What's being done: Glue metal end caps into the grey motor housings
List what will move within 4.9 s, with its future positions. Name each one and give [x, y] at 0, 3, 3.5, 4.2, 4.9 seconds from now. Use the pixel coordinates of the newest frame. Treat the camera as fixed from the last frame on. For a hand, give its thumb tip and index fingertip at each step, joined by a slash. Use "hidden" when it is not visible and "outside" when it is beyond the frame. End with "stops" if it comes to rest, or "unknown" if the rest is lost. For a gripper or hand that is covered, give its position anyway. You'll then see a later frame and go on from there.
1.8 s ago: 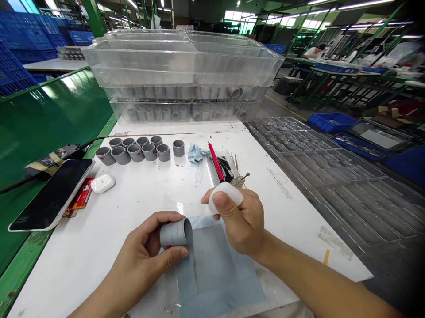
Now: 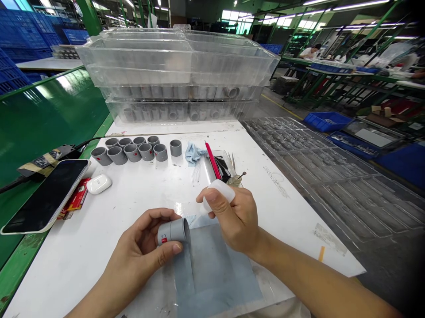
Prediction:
white glue bottle: [218, 194] [251, 172] stops
round metal end cap: hidden [328, 179] [275, 229] [236, 223] [194, 230]
right hand: [208, 190]/[198, 208] [335, 177]/[331, 176] [289, 224]/[274, 216] [249, 227]/[236, 221] [209, 234]/[196, 225]

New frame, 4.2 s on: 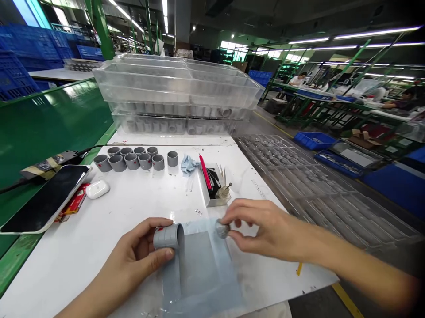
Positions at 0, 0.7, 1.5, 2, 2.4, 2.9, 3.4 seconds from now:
grey motor housing: [169, 238] [166, 237] [166, 239] [166, 239] [174, 237] [182, 238] [183, 238]
round metal end cap: [222, 229] [183, 233] [182, 236] [182, 237] stops
thin metal applicator rod: [227, 187] [227, 187] [227, 187] [227, 187] [227, 187] [227, 187] [237, 180]
left hand: [174, 243]/[171, 224] [172, 247]/[171, 226] [172, 250]/[171, 228] [176, 250]/[173, 229] [179, 241]/[176, 206] [186, 246]/[183, 223] [186, 249]/[185, 230]
right hand: [233, 233]/[221, 227] [197, 237]/[186, 228] [196, 241]/[184, 230] [190, 241]/[183, 232] [198, 258]/[185, 253] [234, 188]/[235, 179] [243, 177]/[243, 177]

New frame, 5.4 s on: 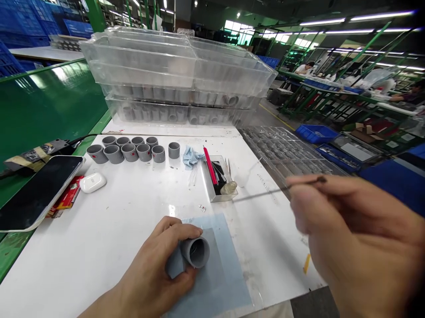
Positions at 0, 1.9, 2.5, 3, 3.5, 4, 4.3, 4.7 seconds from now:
grey motor housing: [174, 150] [174, 150] [174, 150] [174, 150] [178, 168] [169, 222] [170, 228] [173, 235]
white glue bottle: [243, 176] [243, 176] [256, 173] [267, 162] [276, 164] [278, 191] [271, 206] [221, 211]
thin metal applicator rod: [279, 190] hidden hidden hidden hidden hidden hidden [236, 179]
right hand: [286, 192]/[286, 184] [253, 179]/[256, 168] [258, 171]/[256, 173] [272, 163]/[265, 158] [288, 162]/[280, 154] [262, 190]/[277, 164] [267, 206]/[246, 206] [217, 215]/[207, 229]

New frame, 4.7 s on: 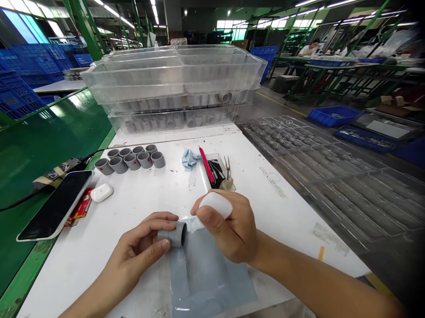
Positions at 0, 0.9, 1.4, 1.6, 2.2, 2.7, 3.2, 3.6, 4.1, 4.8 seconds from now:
white glue bottle: [214, 207] [203, 206] [205, 205] [206, 204] [206, 204] [209, 198] [233, 186] [214, 203] [208, 201] [203, 204]
left hand: [170, 234]/[176, 228] [170, 237]/[175, 229] [170, 235]/[175, 226] [169, 233]/[175, 224] [169, 230]/[174, 223] [169, 230]/[175, 223] [169, 230]/[171, 217] [173, 237]/[166, 235] stops
right hand: [198, 208]/[195, 223] [189, 207]/[198, 229] [191, 203]/[193, 225] [192, 200]/[191, 219] [194, 201]/[190, 221] [196, 196]/[190, 212] [234, 175]/[213, 193] [199, 205]/[200, 222] [195, 201]/[201, 222] [191, 203]/[190, 220]

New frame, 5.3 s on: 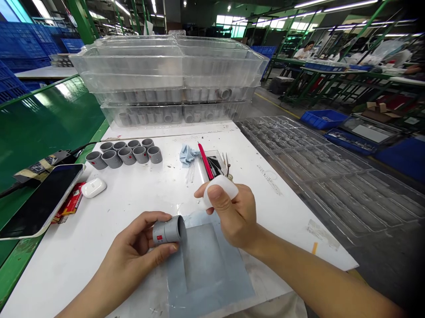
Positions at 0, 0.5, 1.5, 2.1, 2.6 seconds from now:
white glue bottle: [220, 191] [215, 192] [212, 193] [210, 193] [205, 197]
left hand: [177, 238]/[170, 217] [173, 240]/[168, 225] [173, 241]/[167, 229] [171, 242]/[166, 220] [171, 244]/[168, 220]
right hand: [212, 184]/[201, 204] [205, 188]/[206, 214] [200, 190]/[196, 209] [201, 186]/[193, 210] [193, 193]/[188, 212]

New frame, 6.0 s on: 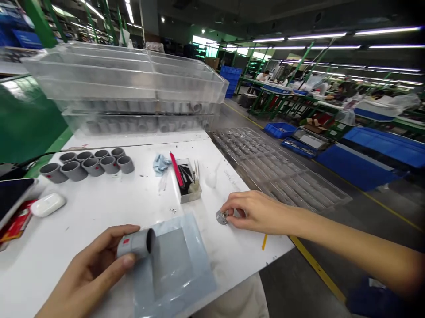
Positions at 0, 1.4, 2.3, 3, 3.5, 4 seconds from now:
grey motor housing: [136, 245] [128, 229] [123, 231] stops
round metal end cap: [222, 216] [146, 219] [140, 224] [139, 226] stops
left hand: [137, 245]/[137, 228] [133, 239]/[128, 221] [129, 237]/[118, 230] [127, 235]/[124, 226] stops
right hand: [231, 219]/[223, 215] [155, 221]/[147, 213] [154, 228]/[140, 219] [154, 231]/[139, 223] [156, 231]/[139, 224] [156, 230]/[137, 226]

